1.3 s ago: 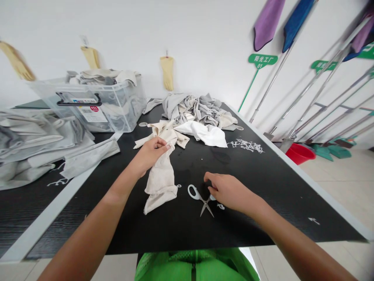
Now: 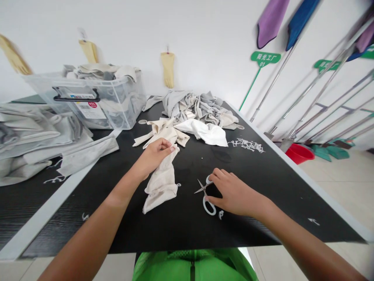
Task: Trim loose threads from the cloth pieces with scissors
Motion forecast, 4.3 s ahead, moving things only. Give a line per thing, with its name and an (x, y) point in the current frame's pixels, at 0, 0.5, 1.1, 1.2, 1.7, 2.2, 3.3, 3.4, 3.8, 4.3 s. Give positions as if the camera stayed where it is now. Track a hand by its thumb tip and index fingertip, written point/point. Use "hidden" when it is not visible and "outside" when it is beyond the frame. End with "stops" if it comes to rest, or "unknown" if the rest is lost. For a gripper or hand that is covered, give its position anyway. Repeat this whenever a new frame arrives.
off-white cloth piece: (162, 180) (162, 182) (164, 184) (164, 186) (168, 190) (169, 191) stops
white-handled scissors: (205, 190) (205, 190) (205, 159) (207, 158) (202, 165) (200, 167) stops
left hand: (177, 148)/(172, 149) (182, 151)/(180, 151) (185, 152)/(186, 157) (187, 154)/(187, 158) (190, 159)/(189, 161) (190, 159)/(191, 161) (187, 158)/(189, 160) stops
right hand: (207, 196)/(210, 184) (212, 195)/(213, 193) (208, 165)/(202, 169) (207, 164)/(200, 168) (199, 169)/(197, 174) (196, 173)/(200, 180) (194, 177)/(201, 181) stops

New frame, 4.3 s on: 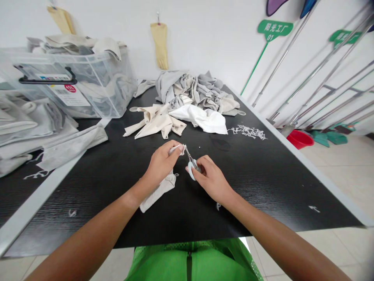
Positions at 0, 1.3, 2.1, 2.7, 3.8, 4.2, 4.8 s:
white-handled scissors: (191, 161) (191, 160) (191, 162) (191, 162) (199, 155) (201, 151) (213, 145)
left hand: (182, 147)/(183, 151) (186, 150)/(186, 154) (185, 151)/(187, 154) (187, 151)/(188, 156) (187, 151)/(189, 155) (192, 158)/(192, 162) (182, 159)/(185, 156)
right hand: (189, 168)/(198, 172) (191, 167)/(199, 175) (190, 169)/(200, 175) (191, 170)/(199, 176) (197, 160)/(203, 169) (200, 158)/(196, 159) (209, 151)/(208, 156)

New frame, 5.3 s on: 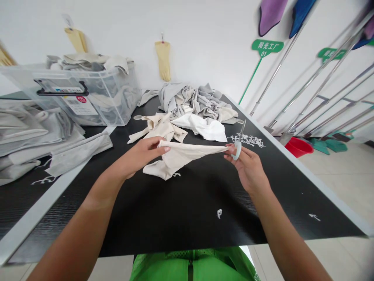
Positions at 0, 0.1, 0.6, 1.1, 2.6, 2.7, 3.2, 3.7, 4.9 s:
off-white cloth piece: (178, 157) (183, 153) (171, 181) (190, 160) (183, 188) (183, 187) (182, 186) (183, 184) (183, 167)
white-handled scissors: (240, 143) (242, 141) (254, 143) (245, 171) (207, 199) (206, 179) (207, 174) (199, 178) (190, 145)
left hand: (170, 148)/(170, 150) (170, 145)/(171, 145) (170, 134)/(173, 131) (166, 154)/(170, 156) (164, 204)/(168, 194) (171, 210)/(177, 200) (149, 202)/(149, 207) (158, 183)/(160, 182) (176, 143)/(174, 144)
right hand: (231, 147)/(228, 148) (232, 147)/(230, 147) (242, 151)/(239, 149) (234, 181)/(236, 181) (203, 212)/(199, 209) (202, 192)/(199, 194) (203, 182)/(202, 187) (194, 188)/(192, 195) (186, 145)/(187, 155)

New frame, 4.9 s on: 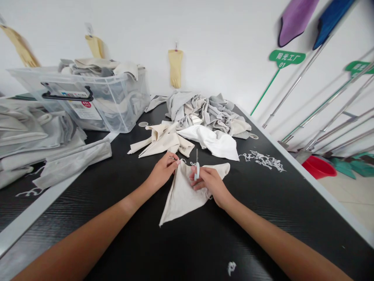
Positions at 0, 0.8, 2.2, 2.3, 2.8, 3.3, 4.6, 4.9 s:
off-white cloth piece: (186, 192) (181, 192) (187, 204) stops
left hand: (180, 161)/(178, 161) (174, 158)/(173, 159) (188, 170)/(188, 171) (188, 170)/(190, 171) (188, 170)/(191, 170) (189, 169)/(190, 170) (184, 163)/(186, 167) (182, 161)/(184, 166)
right hand: (192, 166)/(191, 178) (191, 167)/(190, 181) (192, 171)/(192, 173) (193, 169)/(190, 170) (194, 171)/(191, 171) (195, 169)/(193, 170) (189, 171)/(194, 182) (190, 172)/(194, 187)

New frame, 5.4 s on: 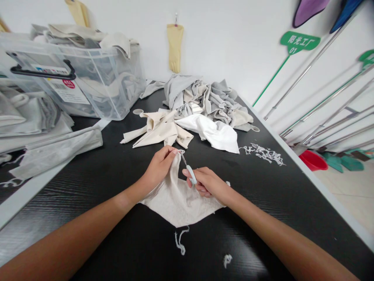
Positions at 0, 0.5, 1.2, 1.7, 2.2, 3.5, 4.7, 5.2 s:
left hand: (177, 150)/(179, 156) (179, 152)/(179, 159) (179, 153)/(181, 158) (181, 154)/(182, 160) (181, 155)/(182, 160) (183, 156)/(184, 161) (180, 152)/(180, 154) (181, 152)/(182, 155)
right hand: (184, 170)/(191, 186) (183, 173)/(191, 188) (182, 175)/(199, 187) (183, 174)/(198, 187) (184, 175)/(197, 188) (188, 167)/(201, 181) (188, 169)/(199, 182) (186, 172)/(196, 184)

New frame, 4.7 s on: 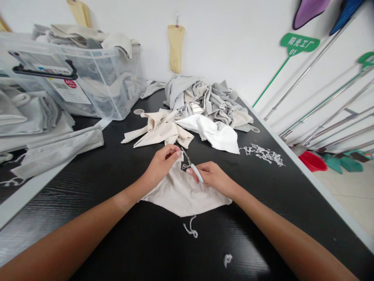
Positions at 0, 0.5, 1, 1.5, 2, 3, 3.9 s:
off-white cloth piece: (183, 193) (182, 198) stops
white-handled scissors: (192, 166) (191, 168) (201, 157) (198, 159) (196, 160) (190, 165) (189, 166)
left hand: (181, 152)/(181, 154) (182, 153)/(182, 155) (189, 161)/(190, 160) (190, 161)/(187, 163) (187, 156)/(188, 159) (184, 153)/(184, 156) (184, 154)/(185, 158)
right hand: (189, 169)/(200, 182) (187, 172)/(197, 184) (195, 160)/(194, 163) (192, 165)/(193, 169) (191, 167)/(197, 174) (187, 172)/(199, 180) (188, 173)/(198, 180)

